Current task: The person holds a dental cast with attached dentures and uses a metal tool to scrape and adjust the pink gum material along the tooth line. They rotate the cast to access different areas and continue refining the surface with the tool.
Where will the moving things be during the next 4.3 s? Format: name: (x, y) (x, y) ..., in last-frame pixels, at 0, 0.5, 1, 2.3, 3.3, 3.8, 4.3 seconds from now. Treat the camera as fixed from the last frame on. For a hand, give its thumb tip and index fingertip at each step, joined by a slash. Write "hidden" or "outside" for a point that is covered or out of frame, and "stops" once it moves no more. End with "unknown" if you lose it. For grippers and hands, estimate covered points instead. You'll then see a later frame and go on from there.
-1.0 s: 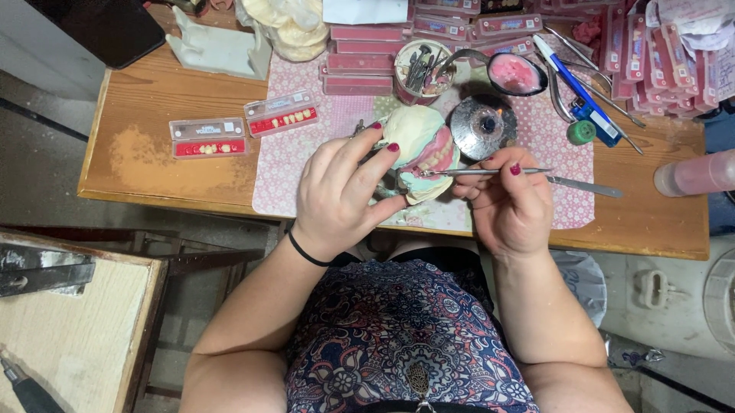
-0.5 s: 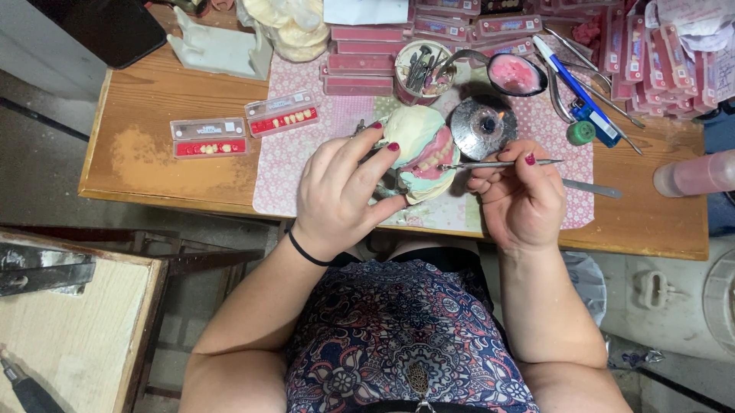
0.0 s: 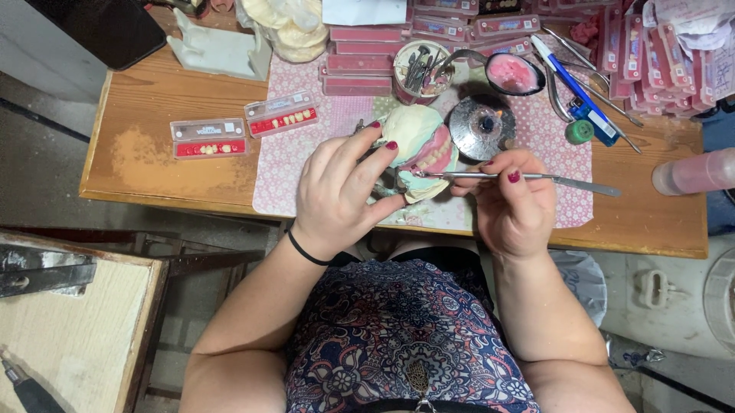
metal wax carving tool: (482, 176) (499, 164) (598, 116) (561, 132) (500, 163) (493, 183) (499, 159)
right hand: (511, 171)/(490, 170) (528, 156)/(507, 159) (621, 112)/(602, 111) (588, 127)/(565, 127) (525, 162)/(509, 160) (518, 196)/(499, 185) (528, 156)/(502, 154)

